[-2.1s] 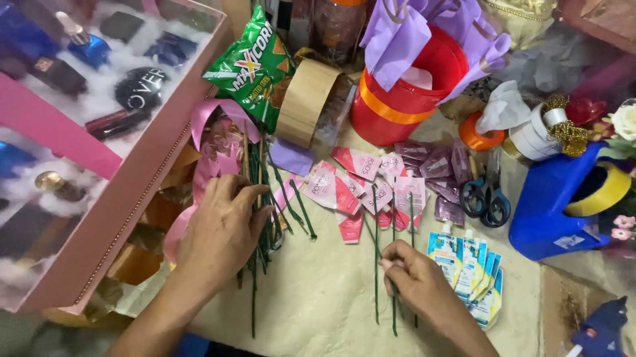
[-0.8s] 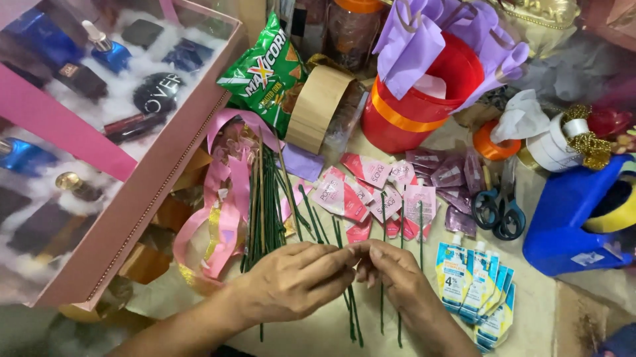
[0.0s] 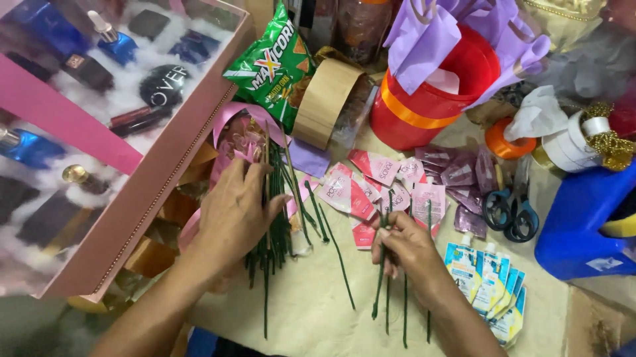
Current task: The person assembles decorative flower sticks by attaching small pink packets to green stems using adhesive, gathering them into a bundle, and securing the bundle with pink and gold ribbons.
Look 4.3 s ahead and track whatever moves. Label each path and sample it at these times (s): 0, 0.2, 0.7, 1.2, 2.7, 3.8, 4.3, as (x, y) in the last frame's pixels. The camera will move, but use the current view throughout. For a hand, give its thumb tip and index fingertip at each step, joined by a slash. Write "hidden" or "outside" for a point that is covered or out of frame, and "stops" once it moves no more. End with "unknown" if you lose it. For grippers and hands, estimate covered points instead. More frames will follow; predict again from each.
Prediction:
large bundle of green stems: (270, 213) (270, 214) (269, 215) (272, 205) (281, 187) (280, 211) (274, 199)
small bunch of short green stems: (384, 253) (355, 247) (341, 253) (330, 249) (546, 303) (535, 318) (535, 318)
left hand: (287, 199)/(266, 173) (271, 219)/(256, 182) (271, 218)/(262, 185) (300, 224)/(300, 195) (308, 226)/(311, 196) (273, 221)/(259, 222) (283, 262)/(273, 223)
right hand: (381, 231)/(374, 230) (350, 227)/(340, 214) (342, 230)/(340, 217) (333, 246)/(355, 244) (542, 326)/(545, 323) (554, 319)/(560, 318) (323, 242)/(292, 218)

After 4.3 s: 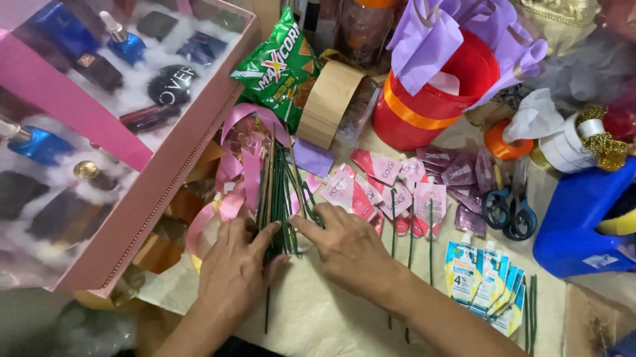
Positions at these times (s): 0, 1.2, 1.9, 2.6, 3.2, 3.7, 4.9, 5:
green floral stem: hidden (315, 209) (361, 247) (385, 260) (383, 247) (381, 253) (380, 261) (380, 261)
green floral stem: hidden hidden (385, 238) (435, 265) (426, 263) stops
left hand: (285, 260)/(275, 222) (289, 258)/(274, 216) (367, 255)/(377, 234) (381, 275)/(381, 240) (382, 269)/(379, 224) (375, 270)/(384, 230) (377, 263)/(380, 240) (344, 215)/(338, 201)
right hand: (325, 240)/(295, 217) (316, 197)/(327, 204) (374, 240)/(384, 248) (430, 276)/(442, 288) (420, 276)/(430, 284) (422, 278)/(429, 286) (425, 273)/(437, 283) (425, 268)/(439, 276)

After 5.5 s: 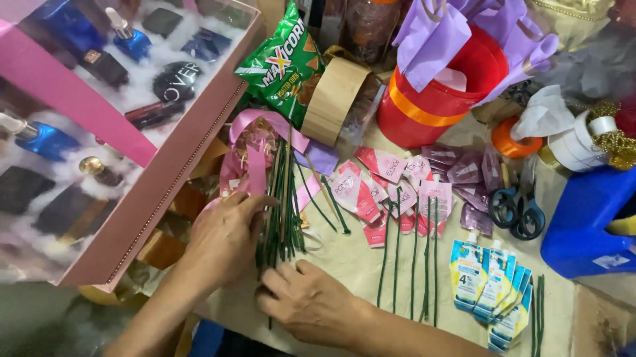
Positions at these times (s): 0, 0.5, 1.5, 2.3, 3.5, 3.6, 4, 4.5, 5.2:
long green floral stem: (271, 268) (285, 263) (415, 255) (446, 249) (518, 298) (517, 295) (467, 258) (448, 269) hidden
left hand: (261, 212)/(275, 202) (261, 218)/(275, 203) (399, 266)/(387, 274) (414, 249)/(408, 223) (406, 226)/(404, 221) (408, 227)/(405, 223) (394, 272)/(394, 257) (283, 222)/(267, 188) (273, 207)/(264, 170)
right hand: (270, 301)/(267, 296) (292, 322)/(297, 320) (465, 284)/(433, 277) (445, 235)/(452, 247) (511, 259)/(536, 283) (508, 256)/(529, 284) (464, 230)/(477, 253) (440, 240)/(461, 262) (322, 193)/(320, 190)

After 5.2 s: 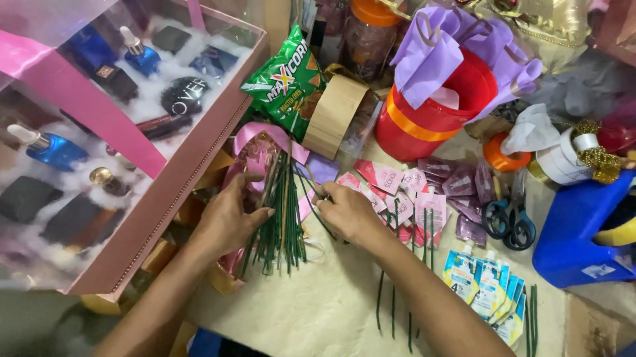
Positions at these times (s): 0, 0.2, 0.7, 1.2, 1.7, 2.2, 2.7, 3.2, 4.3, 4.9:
large bundle of green stems: (280, 216) (283, 215) (278, 214) (280, 215) (279, 217) (289, 218) (280, 218) (276, 218) (319, 240) (317, 243)
green floral stem: hidden hidden hidden hidden hidden hidden (317, 198) (326, 208) (454, 253) (439, 283)
left hand: (272, 218)/(264, 182) (279, 215)/(268, 189) (276, 213)/(268, 205) (267, 202)/(270, 203) (251, 186)/(243, 157) (302, 211)/(282, 185) (294, 211)/(288, 162) (293, 216)/(283, 164) (329, 233)/(310, 192) (325, 234)/(310, 193)
right hand: (320, 204)/(318, 202) (300, 203)/(302, 204) (289, 193)/(296, 196) (306, 186)/(305, 189) (270, 180)/(265, 189) (332, 194)/(325, 194) (317, 212)/(321, 205) (320, 218)/(327, 211) (463, 291)/(461, 293) (452, 289)/(456, 293)

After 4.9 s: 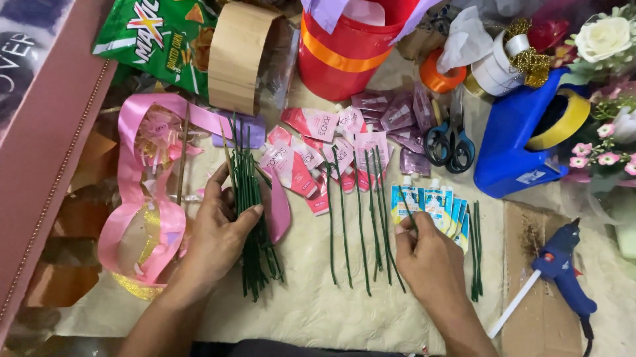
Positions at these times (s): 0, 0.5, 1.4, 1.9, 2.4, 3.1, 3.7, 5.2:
large bundle of green stems: (251, 218) (265, 218) (263, 228) (259, 224) (258, 224) (256, 215) (259, 208) (259, 208)
small handful of green stems: hidden hidden (286, 226) (284, 227) (451, 225) (495, 255) (354, 261) (416, 284)
left hand: (258, 206)/(232, 161) (274, 211)/(252, 165) (277, 214)/(265, 185) (277, 216)/(257, 179) (272, 212)/(265, 188) (268, 211)/(257, 177) (355, 240)/(321, 270) (409, 266)/(414, 260)
right hand: (401, 230)/(406, 232) (355, 233)/(337, 221) (286, 233)/(285, 232) (274, 236)/(266, 212) (441, 224)/(431, 228) (494, 250)/(480, 249) (351, 272)/(339, 283) (410, 290)/(417, 302)

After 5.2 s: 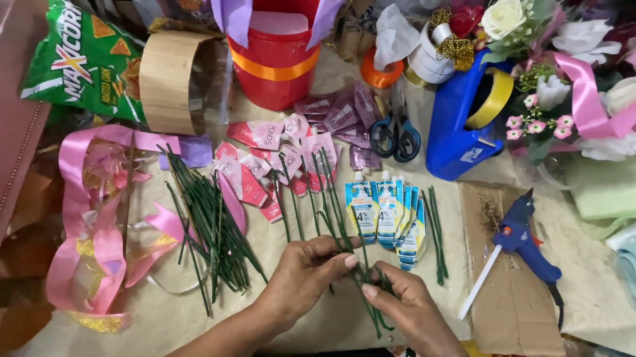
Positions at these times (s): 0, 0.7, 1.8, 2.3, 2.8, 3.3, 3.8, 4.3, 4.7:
large bundle of green stems: (211, 226) (211, 226) (216, 228) (207, 226) (211, 225) (196, 223) (175, 245) stops
small handful of green stems: (360, 273) (433, 246) (426, 233) stops
bunch of long green stems: hidden hidden hidden hidden hidden (211, 216) (188, 198) (195, 192) (202, 193)
left hand: (354, 257)/(362, 251) (354, 247)/(362, 227) (196, 234)/(185, 203) (177, 230)/(179, 213) (203, 165)/(172, 176) (173, 157)/(167, 179) (177, 152)/(170, 148) (175, 137)/(178, 135) (184, 146)/(191, 135)
right hand: (364, 281)/(373, 291) (419, 266)/(412, 259) (265, 216)/(256, 188) (226, 212)/(219, 215) (218, 236)/(216, 214) (213, 239)/(216, 215) (176, 216)/(175, 205) (195, 191)/(177, 201) (206, 201)/(183, 207)

